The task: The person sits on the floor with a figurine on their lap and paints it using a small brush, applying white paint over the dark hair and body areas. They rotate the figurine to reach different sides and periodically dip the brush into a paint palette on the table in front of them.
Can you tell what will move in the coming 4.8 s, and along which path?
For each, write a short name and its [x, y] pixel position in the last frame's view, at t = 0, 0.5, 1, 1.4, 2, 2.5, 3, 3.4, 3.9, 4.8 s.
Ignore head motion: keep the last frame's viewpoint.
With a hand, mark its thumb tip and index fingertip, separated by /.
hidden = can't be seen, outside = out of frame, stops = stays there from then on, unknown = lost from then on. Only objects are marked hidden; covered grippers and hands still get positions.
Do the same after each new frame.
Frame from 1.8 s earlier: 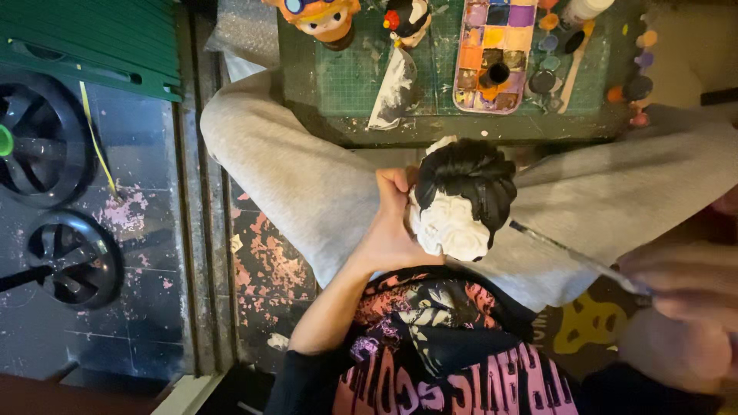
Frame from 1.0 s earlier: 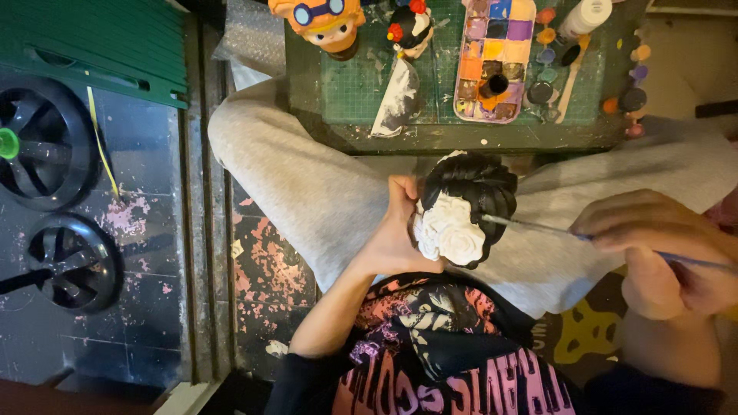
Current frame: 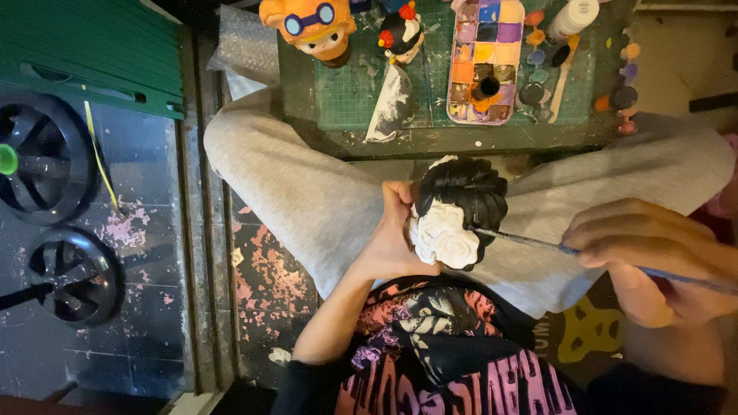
white figurine with black hair: [457, 214] [452, 217] [449, 219] [452, 216] [452, 231] [450, 234] [437, 233] [433, 231] [455, 230] [461, 236]
thin blue paintbrush: [605, 258] [603, 268] [605, 273] [607, 272] [560, 286] [548, 292] [523, 292] [514, 274] [563, 269] [570, 272]
left hand: [440, 258]/[412, 198] [438, 262]/[407, 200] [436, 263]/[406, 199] [437, 259]/[408, 199] [428, 286]/[433, 203] [423, 286]/[429, 196] [425, 283]/[431, 205] [427, 284]/[430, 204] [433, 277]/[426, 206] [439, 278]/[428, 210]
right hand: [609, 255]/[591, 248] [603, 265]/[588, 256] [602, 264]/[588, 257] [599, 264]/[586, 254] [562, 281]/[535, 270] [536, 295]/[511, 266] [509, 292]/[487, 271] [504, 287]/[491, 267] [536, 257]/[522, 250] [549, 268]/[531, 258]

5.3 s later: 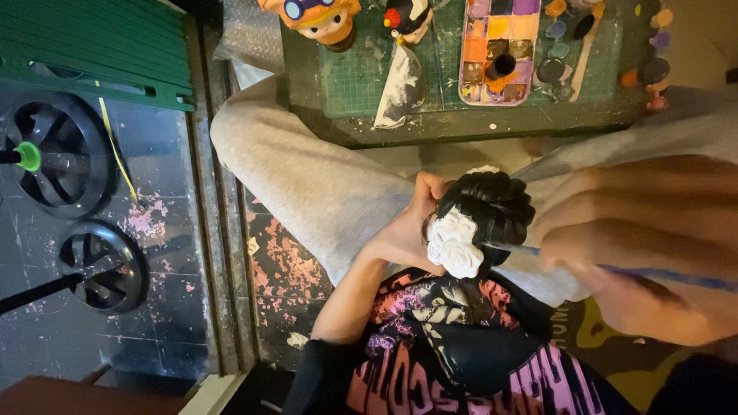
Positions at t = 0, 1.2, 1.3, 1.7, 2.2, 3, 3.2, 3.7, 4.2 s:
white figurine with black hair: [476, 222] [474, 220] [474, 218] [477, 226] [474, 202] stops
thin blue paintbrush: [605, 267] [598, 279] [636, 249] [663, 247] [653, 245] [633, 223] [638, 225] [652, 228] [652, 228]
left hand: [453, 266]/[440, 197] [450, 262]/[438, 194] [449, 261]/[437, 193] [454, 263]/[433, 193] [457, 228]/[419, 193] [456, 235]/[417, 193] [458, 232]/[417, 191] [452, 231]/[421, 192] [448, 226]/[417, 192]
right hand: [574, 251]/[552, 246] [590, 265]/[574, 257] [602, 261]/[583, 256] [615, 283]/[594, 247] [660, 242]/[639, 224] [650, 225]/[631, 216] [650, 223]/[636, 216] [707, 224]/[670, 224] [648, 219]/[625, 207]

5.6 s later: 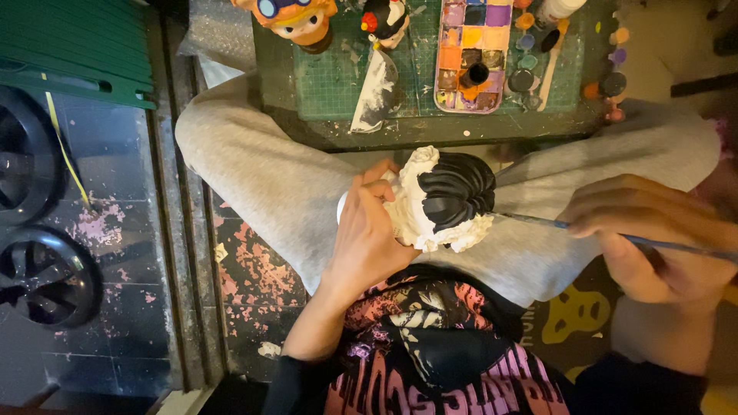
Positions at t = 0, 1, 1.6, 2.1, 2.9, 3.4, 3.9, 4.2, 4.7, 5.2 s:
white figurine with black hair: [439, 201] [453, 223] [452, 225] [453, 226] [448, 212] [435, 191] [427, 201] [416, 200] [429, 205] [435, 215]
thin blue paintbrush: [617, 234] [611, 191] [592, 188] [609, 191] [588, 190] [587, 191] [493, 376] [510, 368] [539, 355] [601, 225]
left hand: [422, 232]/[387, 194] [430, 266]/[405, 193] [428, 264]/[404, 194] [425, 266]/[407, 194] [425, 249]/[399, 187] [416, 229]/[382, 174] [413, 237]/[382, 178] [407, 237]/[374, 180] [415, 243]/[381, 182] [417, 256]/[388, 192]
right hand: [594, 232]/[585, 220] [613, 196]/[588, 193] [569, 190]/[557, 190] [584, 202]/[564, 201] [562, 199]/[559, 188] [619, 193]/[588, 190] [674, 388]/[629, 345] outside/[660, 386] [736, 396]/[659, 326] [625, 237]/[568, 231]

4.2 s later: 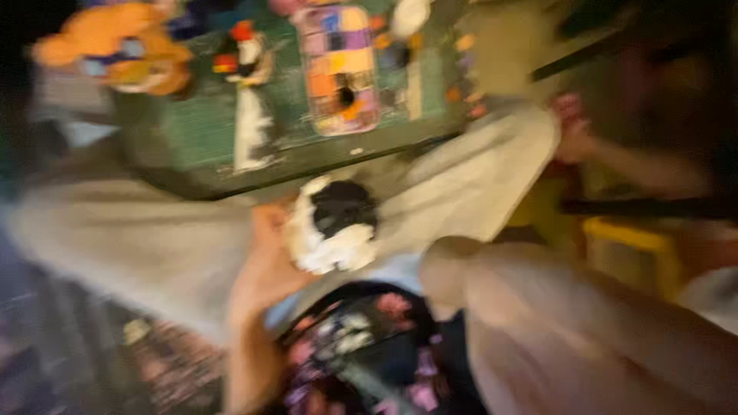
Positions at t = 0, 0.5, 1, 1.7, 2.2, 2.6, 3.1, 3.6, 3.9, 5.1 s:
white figurine with black hair: [332, 222] [342, 225] [350, 234] [351, 233] [352, 231] [353, 231] [356, 228] [355, 229] [355, 228] [352, 239]
thin blue paintbrush: [432, 371] [453, 349] [481, 211] [475, 246] [477, 254] [474, 255] [466, 260] [465, 261] [476, 257] [466, 243]
left hand: [332, 262]/[285, 214] [339, 266]/[289, 215] [343, 279]/[298, 223] [345, 282]/[297, 221] [345, 280]/[297, 218] [347, 282]/[297, 216] [346, 279]/[301, 213] [348, 279]/[302, 209] [342, 280]/[300, 212] [330, 281]/[303, 219]
right hand: [603, 397]/[547, 345] [600, 335]/[537, 291] [498, 218]/[459, 222] [464, 255]/[449, 245] [469, 248]/[458, 239] [472, 250]/[463, 244] [458, 272]/[453, 257] [460, 266]/[455, 253] [468, 254]/[464, 250] [470, 250]/[457, 242]

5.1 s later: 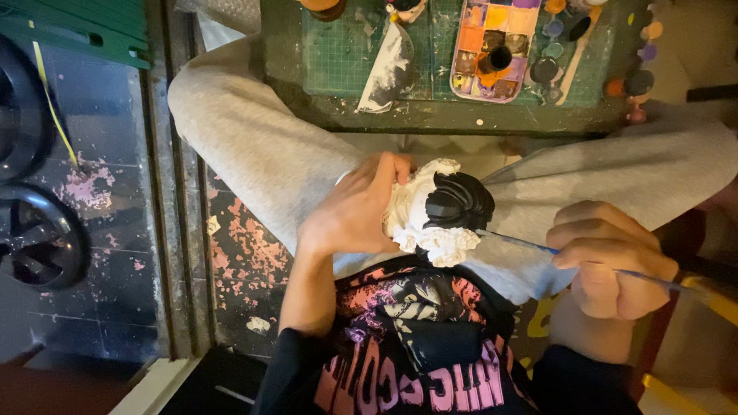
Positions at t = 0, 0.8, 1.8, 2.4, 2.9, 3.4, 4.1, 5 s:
thin blue paintbrush: [582, 259] [579, 261] [598, 241] [585, 226] [584, 226] [583, 228] [580, 219] [600, 221]
right hand: [588, 268]/[568, 254] [562, 257]/[554, 250] [587, 240]/[572, 233] [578, 221]/[568, 221] [577, 219]/[570, 222] [568, 217]/[558, 218] [567, 213]/[555, 213] [615, 221]/[585, 213]

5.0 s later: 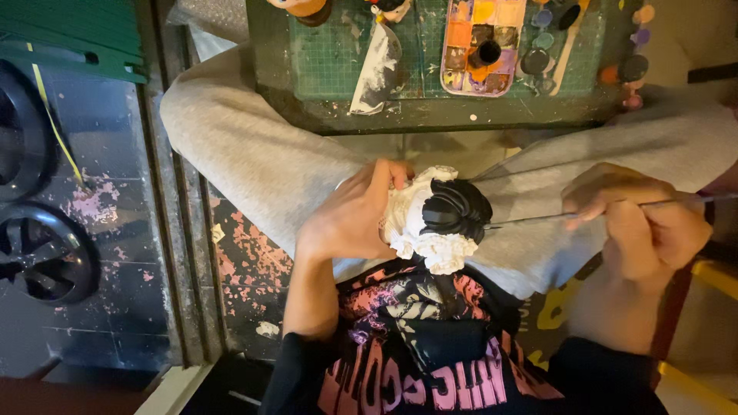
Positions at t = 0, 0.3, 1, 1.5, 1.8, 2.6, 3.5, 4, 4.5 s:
white figurine with black hair: [437, 218] [439, 216] [439, 215] [437, 214] [441, 173] [435, 95] [455, 133] [447, 138] [434, 128]
thin blue paintbrush: [600, 211] [598, 223] [583, 213] [581, 215] [609, 167] hidden [595, 144] [601, 145] [594, 170]
left hand: [394, 247]/[398, 183] [398, 247]/[398, 184] [394, 249]/[398, 179] [398, 247]/[400, 177] [421, 211]/[394, 146] [442, 134]/[368, 111] [445, 171]/[387, 123] [439, 174]/[382, 128] [427, 154]/[375, 131]
right hand: [614, 211]/[584, 204] [603, 219]/[579, 225] [580, 206]/[565, 211] [576, 208]/[565, 213] [684, 166]/[656, 166] [698, 158]/[680, 153] [667, 143]/[625, 146] [654, 138]/[631, 137] [647, 180]/[615, 176]

